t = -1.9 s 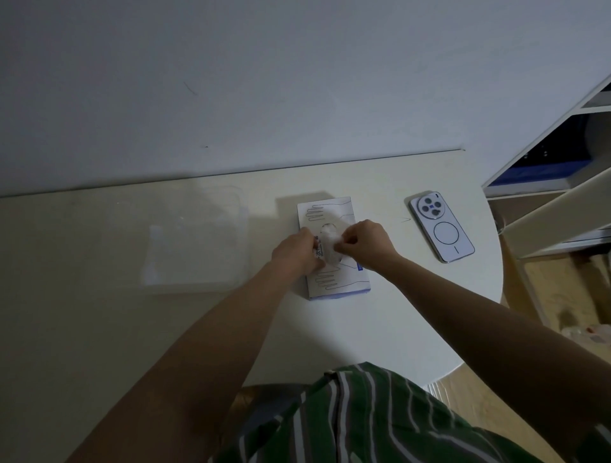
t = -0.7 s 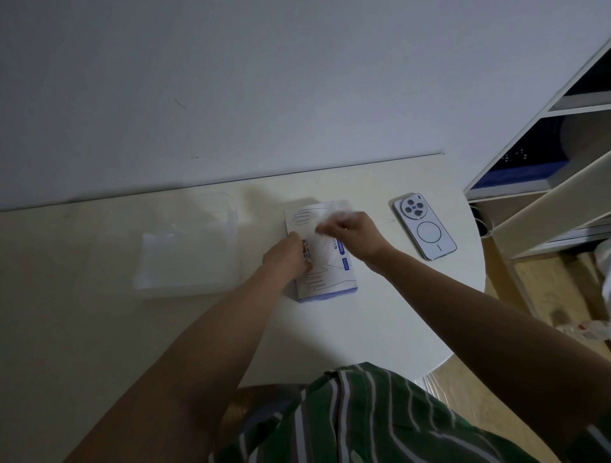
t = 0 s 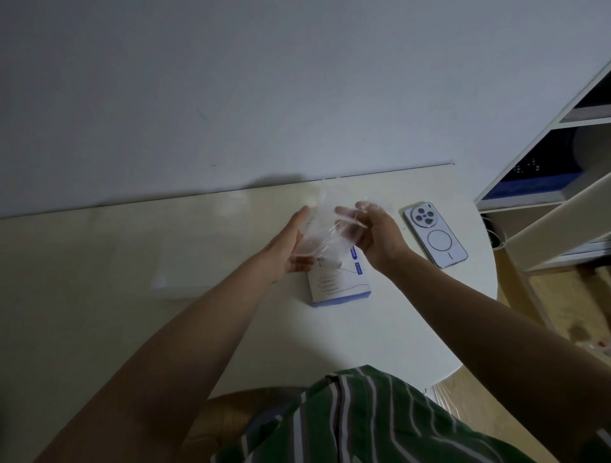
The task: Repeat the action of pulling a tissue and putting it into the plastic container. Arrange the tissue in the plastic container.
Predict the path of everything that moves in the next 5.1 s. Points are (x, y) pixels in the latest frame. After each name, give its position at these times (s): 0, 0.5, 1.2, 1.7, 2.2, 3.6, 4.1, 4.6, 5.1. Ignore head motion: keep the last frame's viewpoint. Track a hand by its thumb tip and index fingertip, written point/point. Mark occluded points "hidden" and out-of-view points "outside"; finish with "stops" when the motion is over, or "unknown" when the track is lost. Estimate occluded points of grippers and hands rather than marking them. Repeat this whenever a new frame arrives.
white and blue dispenser box: (337, 265) (337, 265) (337, 265) (337, 265) (337, 265) (332, 258) (334, 256) (336, 249) (336, 249)
thin translucent plastic glove: (330, 232) (262, 228) (190, 235) (186, 267) (200, 259) (200, 262) (200, 262) (200, 262) hidden
thin translucent plastic glove: hidden hidden (324, 246) (324, 246) (324, 246) (328, 248) (330, 239) (312, 216) (212, 220)
left hand: (309, 207)/(318, 238) (248, 214)/(254, 216) (171, 224)/(176, 227) (171, 230)/(180, 235) (190, 269)/(191, 240) (318, 250)/(312, 236) (331, 276)/(316, 243) (284, 207)/(296, 202) (203, 212)/(202, 212)
right hand: (359, 210)/(356, 208) (281, 197)/(273, 207) (225, 225)/(224, 213) (185, 242)/(177, 238) (205, 278)/(210, 253) (325, 246)/(348, 247) (337, 233)/(340, 238) (322, 205)/(319, 200) (225, 214)/(222, 200)

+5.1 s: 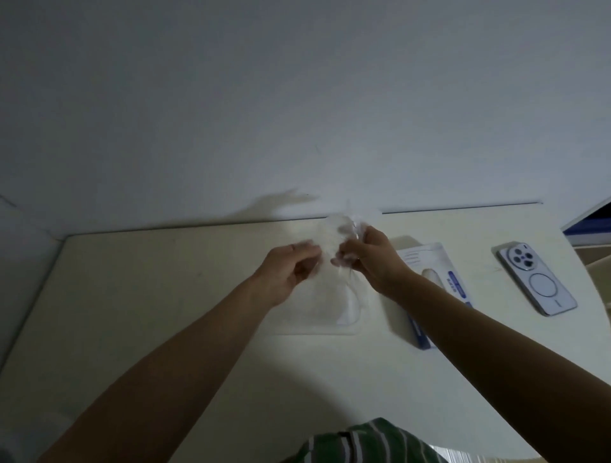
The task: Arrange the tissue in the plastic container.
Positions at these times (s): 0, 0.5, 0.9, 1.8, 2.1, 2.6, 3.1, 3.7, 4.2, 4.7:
thin translucent plastic glove: (334, 258) (299, 265) (291, 265) (294, 268) (302, 262) (296, 285) (299, 293) (293, 293) (285, 298) (285, 298)
left hand: (320, 247)/(319, 247) (283, 244)/(289, 249) (270, 246)/(273, 253) (251, 246)/(257, 254) (251, 258)/(255, 259) (264, 281)/(267, 249) (280, 315)/(284, 268) (277, 316)/(263, 269) (384, 262)/(386, 263) (419, 295)/(415, 268)
right hand: (342, 251)/(339, 236) (316, 249)/(316, 247) (298, 260)/(299, 238) (309, 257)/(310, 246) (347, 232)/(363, 201) (298, 304)/(288, 277) (303, 292)/(296, 264) (302, 316)/(300, 264) (408, 262)/(401, 261) (428, 290)/(429, 280)

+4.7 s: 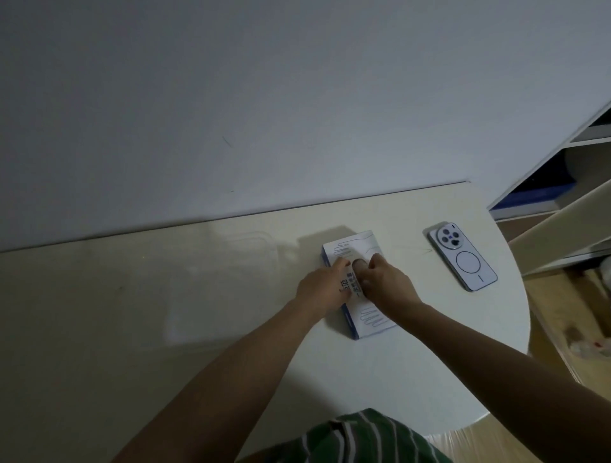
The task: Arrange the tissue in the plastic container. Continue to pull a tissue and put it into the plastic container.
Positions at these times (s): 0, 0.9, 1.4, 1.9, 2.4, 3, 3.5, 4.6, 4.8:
thin translucent plastic glove: hidden (361, 261) (289, 271) (224, 279) (207, 286) (212, 295) (211, 277) (212, 303) (216, 304)
left hand: (349, 286)/(346, 259) (355, 281)/(344, 263) (272, 244)/(278, 246) (184, 269)/(190, 276) (177, 256)/(180, 257) (176, 255)/(199, 273) (171, 265)/(172, 274) (179, 282)/(180, 274) (172, 282)/(179, 266)
right hand: (360, 280)/(361, 269) (369, 233)/(373, 261) (305, 235)/(312, 262) (266, 236)/(265, 238) (238, 236)/(228, 246) (236, 236)/(225, 240) (237, 260)/(240, 235) (236, 283)/(221, 278) (241, 307)/(227, 273)

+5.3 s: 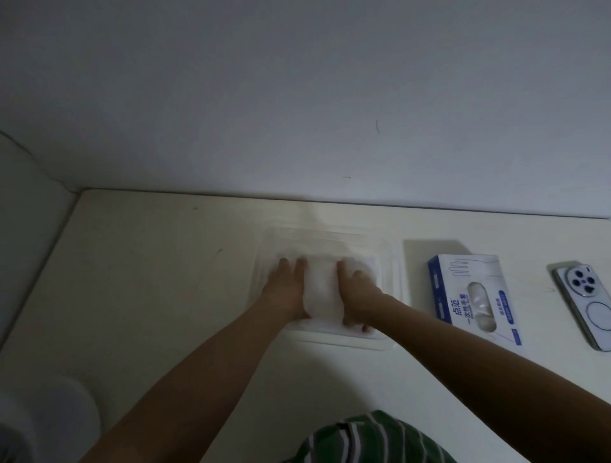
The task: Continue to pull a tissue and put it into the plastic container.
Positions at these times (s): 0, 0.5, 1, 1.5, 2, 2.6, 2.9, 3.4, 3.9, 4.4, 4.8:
white and blue dispenser box: (475, 302) (475, 302) (475, 302) (467, 311) (474, 313) (478, 314) (501, 325) (501, 325) (498, 324) (495, 331) (485, 317)
thin translucent plastic glove: hidden hidden hidden hidden (494, 308) (523, 313) (523, 308) (515, 303) (489, 299) (463, 282) (395, 301)
left hand: (311, 318)/(302, 258) (308, 300)/(290, 256) (441, 266)/(437, 265) (478, 319)/(450, 292) (483, 328)/(451, 293) (474, 328)/(449, 294) (501, 315)/(492, 304) (480, 277)/(483, 292) (473, 264)/(481, 280) (430, 215)/(440, 244) (382, 252)/(380, 259)
right hand: (342, 321)/(342, 255) (339, 317)/(339, 267) (460, 272)/(454, 270) (471, 306)/(476, 304) (496, 299)/(499, 299) (538, 287)/(538, 290) (520, 313)/(517, 320) (518, 307)/(545, 319) (487, 308)/(474, 306) (488, 302)/(488, 310) (435, 259)/(436, 230)

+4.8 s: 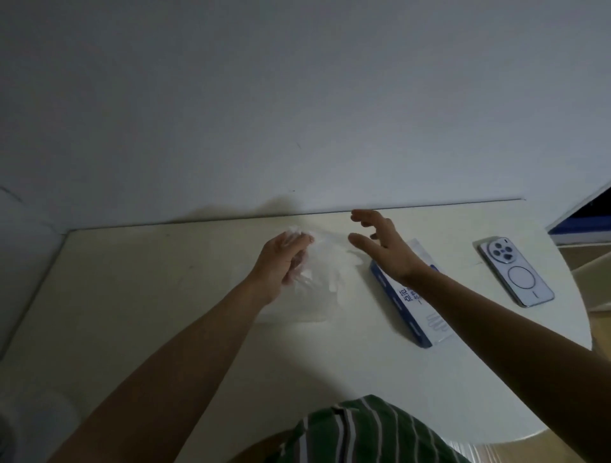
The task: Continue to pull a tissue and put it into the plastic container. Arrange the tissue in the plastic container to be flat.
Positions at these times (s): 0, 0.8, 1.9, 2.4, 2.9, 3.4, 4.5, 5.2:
thin translucent plastic glove: (318, 270) (265, 283) (278, 287) (276, 288) (276, 288) (276, 288) hidden hidden
thin translucent plastic glove: hidden hidden hidden hidden (414, 266) (432, 263) (318, 261) (286, 271)
left hand: (309, 236)/(308, 242) (241, 257)/(238, 254) (263, 307)/(253, 258) (327, 233)/(323, 240) (409, 287)/(399, 266) (447, 293)/(421, 238) (304, 243)/(303, 250) (257, 235)/(262, 251)
right hand: (350, 235)/(351, 214) (274, 272)/(270, 259) (298, 306)/(300, 259) (347, 232)/(348, 235) (415, 270)/(423, 275) (442, 245)/(435, 246) (333, 255)/(329, 260) (312, 245)/(307, 232)

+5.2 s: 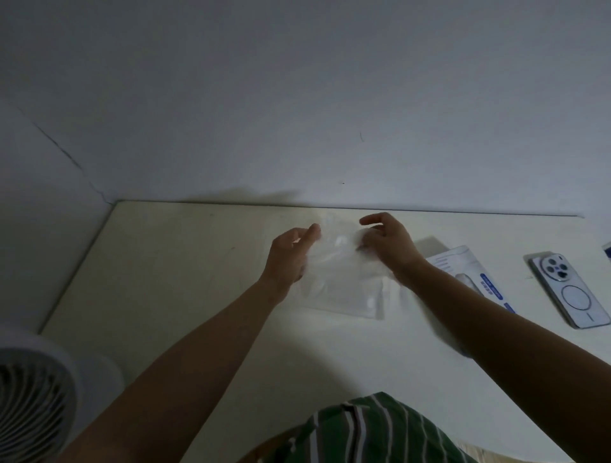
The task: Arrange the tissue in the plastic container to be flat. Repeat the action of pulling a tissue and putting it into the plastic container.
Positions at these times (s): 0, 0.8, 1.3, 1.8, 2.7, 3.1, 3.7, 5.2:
white and blue dispenser box: (466, 291) (466, 291) (466, 291) (466, 291) (466, 291) (466, 291) (466, 291) (447, 296)
thin translucent plastic glove: (339, 263) (335, 260) (340, 269) (333, 255) (325, 276) (330, 277) (323, 282) (322, 278)
left hand: (318, 224)/(317, 240) (294, 222)/(308, 236) (312, 216)/(311, 242) (313, 220)/(311, 233) (305, 245)/(300, 244) (302, 245)/(313, 239) (318, 303)/(302, 252) (444, 310)/(437, 281)
right hand: (366, 239)/(362, 226) (368, 207)/(367, 215) (356, 242)/(356, 239) (355, 245)/(353, 236) (329, 271)/(322, 252) (331, 305)/(328, 256) (341, 289)/(341, 253) (453, 291)/(448, 280)

